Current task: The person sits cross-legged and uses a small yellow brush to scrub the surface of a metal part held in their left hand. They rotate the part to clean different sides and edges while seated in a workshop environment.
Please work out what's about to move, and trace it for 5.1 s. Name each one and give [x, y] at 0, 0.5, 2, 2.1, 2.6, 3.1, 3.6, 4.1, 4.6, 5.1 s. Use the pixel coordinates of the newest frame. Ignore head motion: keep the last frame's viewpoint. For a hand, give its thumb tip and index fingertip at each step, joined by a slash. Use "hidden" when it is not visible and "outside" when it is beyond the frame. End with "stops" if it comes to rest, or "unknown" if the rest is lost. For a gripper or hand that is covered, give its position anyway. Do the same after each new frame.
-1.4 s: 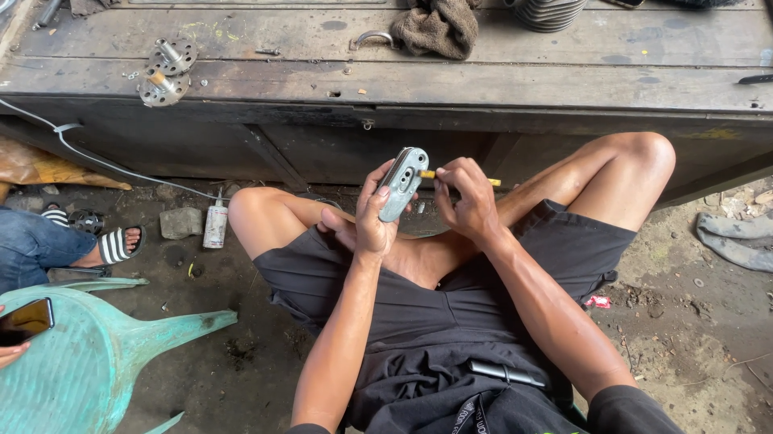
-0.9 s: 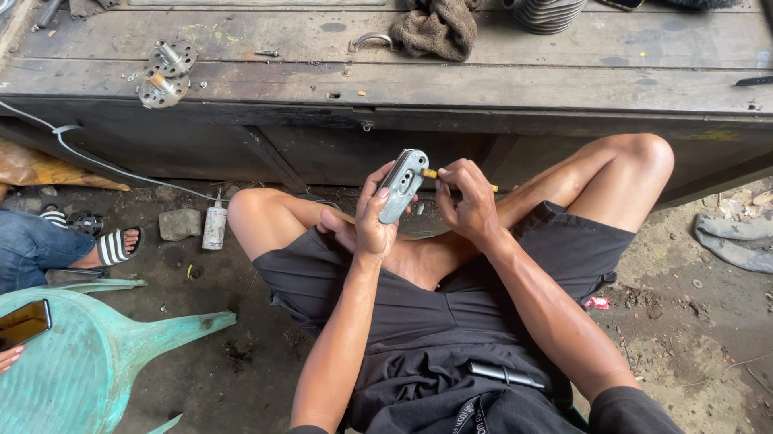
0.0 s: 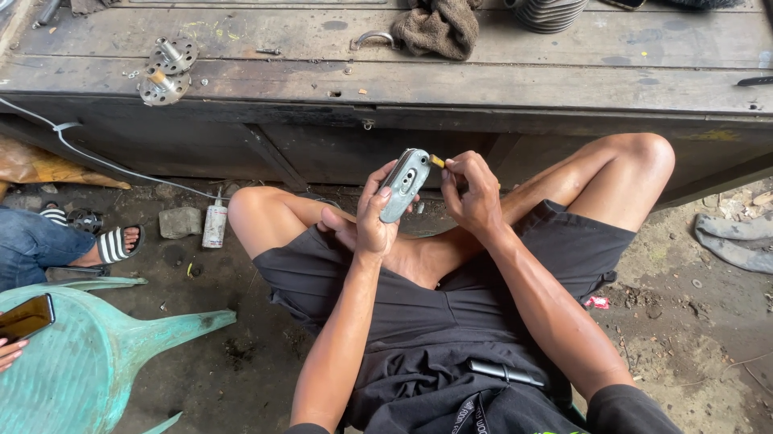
right hand: [447, 170]/[448, 170] [437, 182]/[438, 181] [444, 173]/[444, 173] [442, 177]/[441, 178] [437, 179]/[439, 180] [443, 177]/[442, 179] [438, 177]/[439, 177] [439, 178]/[440, 179] [434, 181]/[436, 181] [431, 185]/[433, 186]

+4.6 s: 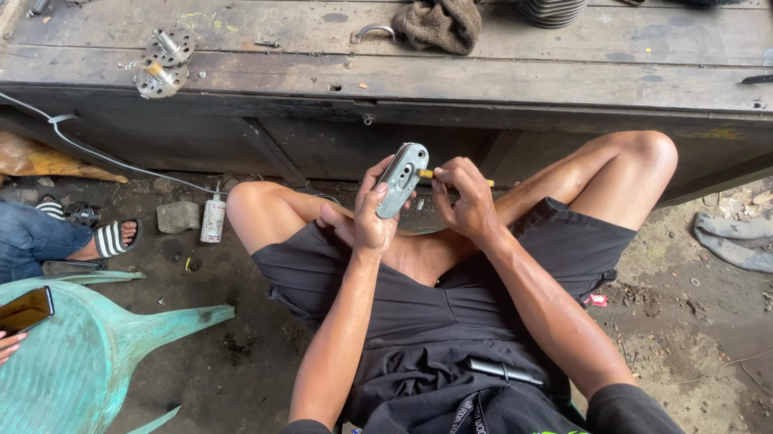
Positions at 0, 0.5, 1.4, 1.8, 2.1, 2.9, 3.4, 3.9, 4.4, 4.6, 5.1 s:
small yellow brush: [453, 177] [452, 181] [465, 164] [459, 167] [443, 174] [447, 170] [436, 173] [438, 181] [441, 174] [438, 177] [434, 176]
left hand: [383, 187]/[390, 158] [382, 186]/[389, 157] [386, 188]/[390, 157] [382, 181]/[386, 156] [391, 181]/[386, 152] [406, 189]/[391, 150] [389, 175]/[392, 152] [401, 176]/[397, 152] stops
right hand: [435, 178]/[437, 177] [432, 182]/[434, 182] [455, 161]/[455, 158] [448, 166]/[445, 160] [434, 174]/[430, 168] [440, 169]/[440, 161] [432, 173]/[427, 164] [431, 178]/[422, 169] stops

